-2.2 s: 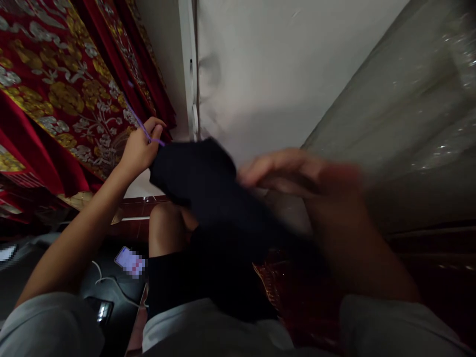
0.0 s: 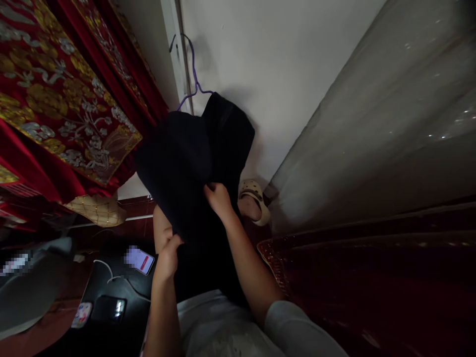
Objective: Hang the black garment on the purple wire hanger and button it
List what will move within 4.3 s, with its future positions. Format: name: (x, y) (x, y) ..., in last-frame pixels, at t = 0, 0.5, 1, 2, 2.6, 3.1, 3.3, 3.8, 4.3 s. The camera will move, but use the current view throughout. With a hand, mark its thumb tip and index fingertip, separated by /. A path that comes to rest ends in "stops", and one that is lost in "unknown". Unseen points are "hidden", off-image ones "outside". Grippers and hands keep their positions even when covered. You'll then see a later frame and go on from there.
black garment: (193, 174) (204, 165) (199, 167) (191, 168) (205, 215) (200, 194) (208, 190) (243, 187) (234, 182)
purple wire hanger: (196, 93) (196, 93) (196, 93) (196, 93) (196, 93) (196, 93) (202, 111) (209, 101) (221, 97)
left hand: (180, 230)/(174, 241) (216, 211)/(206, 198) (211, 213)/(209, 211) (125, 161)/(133, 171) (208, 194)/(216, 191) (178, 217)/(173, 219) (177, 229)/(179, 228) (212, 204)/(216, 186) (189, 199)/(178, 196)
right hand: (201, 186)/(206, 196) (217, 198)/(221, 212) (205, 128)/(210, 144) (210, 181)/(210, 192) (210, 203)/(205, 197) unknown

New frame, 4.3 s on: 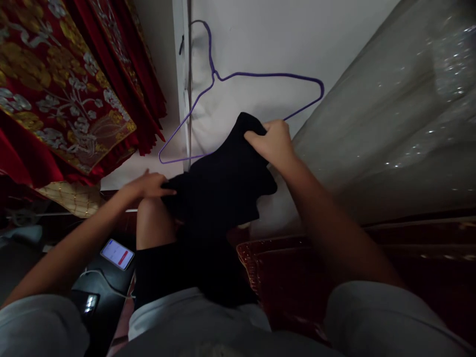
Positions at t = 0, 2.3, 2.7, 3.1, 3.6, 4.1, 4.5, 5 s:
black garment: (223, 183) (197, 215) (175, 254) (187, 225) (182, 154) (212, 164) (212, 165) (199, 159)
purple wire hanger: (222, 97) (128, 119) (148, 188) (159, 144) (167, 47) (189, 91) (179, 95) (179, 95)
left hand: (177, 197)/(167, 192) (145, 104)/(190, 123) (154, 227)/(168, 220) (171, 165)/(175, 164) (150, 143)/(159, 114) (201, 201)/(195, 201) (199, 211)/(181, 193) (190, 213)/(161, 195)
right hand: (248, 135)/(264, 138) (202, 267)/(200, 238) (232, 186)/(225, 166) (277, 140)/(265, 147) (267, 82)/(248, 90) (282, 110)/(263, 121) (267, 185)/(281, 182) (194, 210)/(193, 209)

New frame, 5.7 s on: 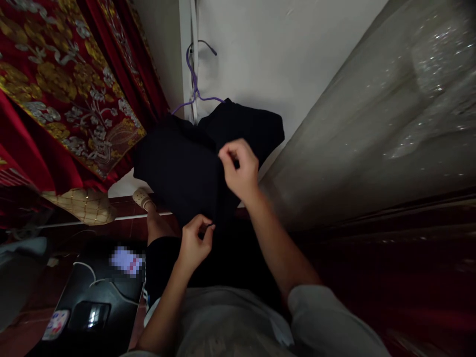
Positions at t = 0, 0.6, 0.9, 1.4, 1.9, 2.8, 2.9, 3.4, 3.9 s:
black garment: (201, 169) (208, 178) (226, 150) (218, 168) (204, 164) (239, 224) (241, 209) (202, 180) (222, 176)
purple wire hanger: (196, 99) (196, 99) (196, 99) (196, 99) (196, 99) (196, 99) (196, 99) (199, 112) (214, 102)
left hand: (213, 225)/(212, 228) (188, 177)/(195, 169) (208, 145)/(211, 145) (225, 135)/(221, 139) unknown
right hand: (224, 152)/(220, 158) (211, 145)/(214, 151) (210, 144)/(212, 153) (219, 137)/(222, 148) (220, 202)/(223, 207) (256, 168)/(251, 173) (262, 151)/(254, 157) (226, 137)/(238, 144) (249, 134)/(264, 140)

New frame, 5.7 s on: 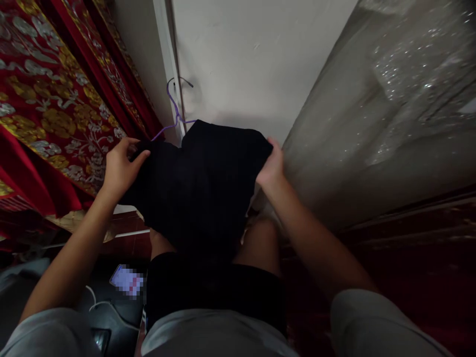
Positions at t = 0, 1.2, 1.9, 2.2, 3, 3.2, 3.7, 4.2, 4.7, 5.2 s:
black garment: (199, 183) (179, 219) (193, 194) (177, 186) (204, 183) (201, 184) (197, 192) (199, 192) (189, 177) (201, 182)
purple wire hanger: (178, 121) (203, 160) (191, 137) stops
left hand: (149, 152)/(141, 145) (188, 176)/(189, 158) (152, 221)/(152, 220) unknown
right hand: (262, 129)/(234, 143) (219, 177)/(224, 155) (217, 163)/(228, 130) (200, 218)/(203, 214) (199, 234)/(205, 233) (204, 228)/(206, 231) (198, 133)/(196, 135) (198, 144)/(196, 144) (197, 190)/(197, 193) (211, 184)/(210, 186)

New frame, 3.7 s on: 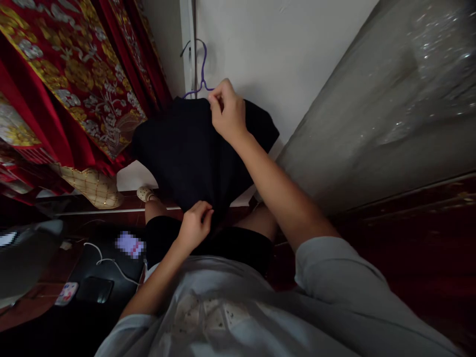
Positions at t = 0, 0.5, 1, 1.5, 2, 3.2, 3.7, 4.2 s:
black garment: (201, 159) (203, 160) (194, 147) (206, 153) (202, 185) (203, 171) (215, 156) (208, 155)
purple wire hanger: (202, 87) (202, 87) (202, 87) (202, 87) (202, 87) (213, 95) (196, 90) (198, 88)
left hand: (212, 210)/(214, 213) (205, 102)/(201, 109) (134, 124)/(138, 130) (147, 131)/(148, 140) (178, 149)/(180, 158) (174, 122)/(179, 118) (168, 110)/(167, 109) (154, 117)/(155, 118)
right hand: (207, 96)/(205, 101) (207, 107)/(205, 111) (201, 159)/(201, 164) (215, 154)/(214, 158) (201, 182)/(197, 173) (234, 137)/(236, 140) unknown

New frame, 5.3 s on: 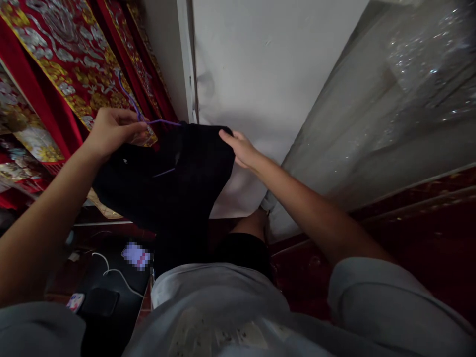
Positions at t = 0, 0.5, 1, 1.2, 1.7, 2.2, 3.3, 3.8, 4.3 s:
black garment: (178, 183) (206, 157) (207, 161) (198, 160) (209, 170) (211, 167) (205, 165) (212, 171) (206, 171)
purple wire hanger: (143, 121) (199, 82) (184, 93) (178, 97) (196, 112) stops
left hand: (152, 124)/(142, 128) (184, 149)/(185, 129) (198, 174)/(200, 150) (195, 175)/(193, 158) (212, 193)/(213, 190) (217, 203)/(198, 187) (224, 206)/(216, 199) (212, 161)/(210, 152) (204, 122)/(198, 129)
right hand: (219, 128)/(212, 134) (267, 99)/(254, 109) unknown

